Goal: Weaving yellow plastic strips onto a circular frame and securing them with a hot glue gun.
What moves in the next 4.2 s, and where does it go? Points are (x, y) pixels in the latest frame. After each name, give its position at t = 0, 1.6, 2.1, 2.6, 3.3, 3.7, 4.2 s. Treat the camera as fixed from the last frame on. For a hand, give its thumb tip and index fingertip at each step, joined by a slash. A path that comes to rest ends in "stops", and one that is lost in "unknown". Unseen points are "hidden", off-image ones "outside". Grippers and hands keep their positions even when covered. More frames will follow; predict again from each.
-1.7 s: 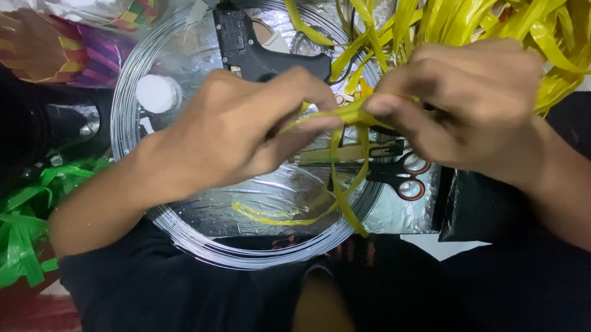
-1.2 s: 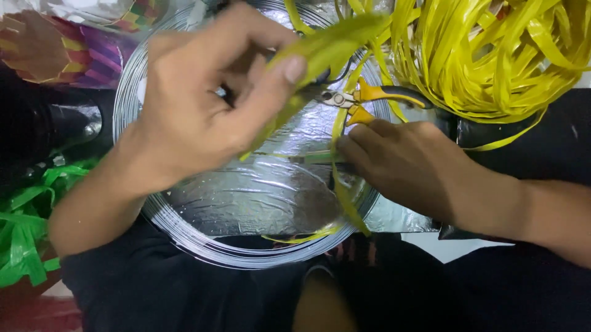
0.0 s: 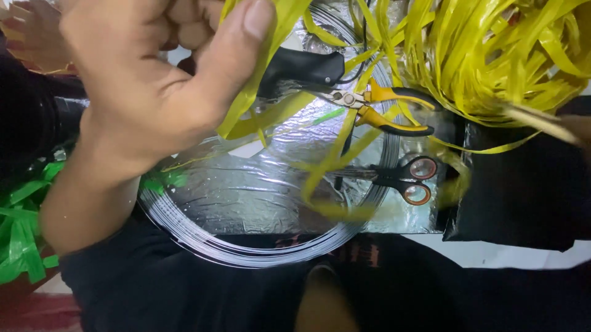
wide yellow plastic strip: (260, 60) (360, 103) (396, 61) (307, 38) (345, 11) (349, 12) (351, 15)
cream-handled utility knife: (545, 123) (484, 44) (537, 11) (432, 108) (383, 93) (376, 98) (379, 102)
long narrow yellow plastic strip: (397, 189) (401, 261) stops
left hand: (255, 12)/(228, 36) (351, 126)/(355, 76) (331, 135)/(367, 110) (322, 67)/outside (320, 86)/(351, 30) (303, 77)/(351, 42) (295, 73)/(355, 38)
right hand: (526, 117)/(513, 81) (397, 86)/(397, 92) (469, 43)/(478, 43) (467, 127)/(444, 69) (434, 118)/(399, 68) (427, 128)/(392, 83) (413, 135)/(389, 90)

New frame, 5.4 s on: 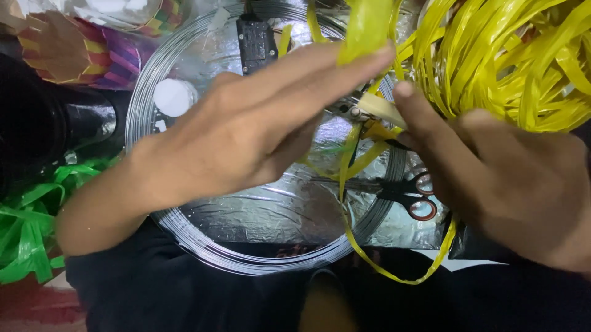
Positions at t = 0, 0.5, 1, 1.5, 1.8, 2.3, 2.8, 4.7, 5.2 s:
wide yellow plastic strip: (366, 32) (353, 26) (357, 23) (334, 36) (346, 35) (354, 124) (377, 121) (295, 163) (370, 118)
cream-handled utility knife: (384, 111) (391, 111) (387, 104) (378, 135) (353, 130) (363, 149) stops
left hand: (305, 90)/(363, 64) (290, 81)/(351, 51) (282, 85)/(361, 47) (331, 120)/(349, 65) (305, 78)/(353, 66) (345, 137)/(369, 95) (362, 134)/(368, 83) (307, 105)/(300, 98) (365, 120)/(363, 106)
right hand: (420, 143)/(403, 96) (418, 161)/(404, 93) (437, 135)/(407, 92) (435, 163)/(399, 125) (409, 162)/(363, 125) (395, 125)/(386, 122) (363, 140)/(365, 126) (545, 218)/(526, 211) (373, 131)/(372, 121)

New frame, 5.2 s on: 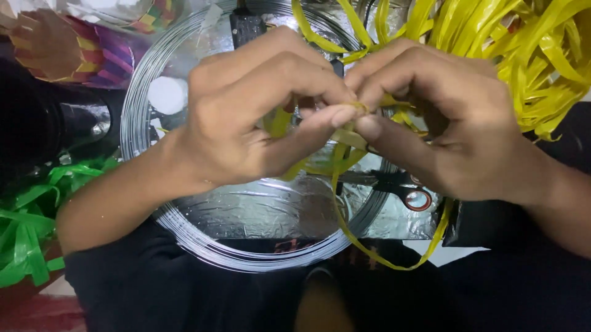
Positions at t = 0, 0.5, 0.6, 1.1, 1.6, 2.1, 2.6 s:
wide yellow plastic strip: (356, 109) (357, 108) (361, 110) (359, 104) (355, 106) (358, 115) (352, 121)
left hand: (350, 110)/(348, 97) (349, 104)/(339, 109) (355, 107)/(341, 108) (356, 108)/(351, 104) (351, 101)/(344, 102) (358, 112)/(355, 116) (351, 119)/(339, 122)
right hand: (359, 123)/(359, 113) (344, 127)/(351, 90) (346, 125)/(353, 89) (360, 104)/(368, 98) (353, 109)/(368, 91) (356, 108)/(369, 109) (350, 113)/(365, 118)

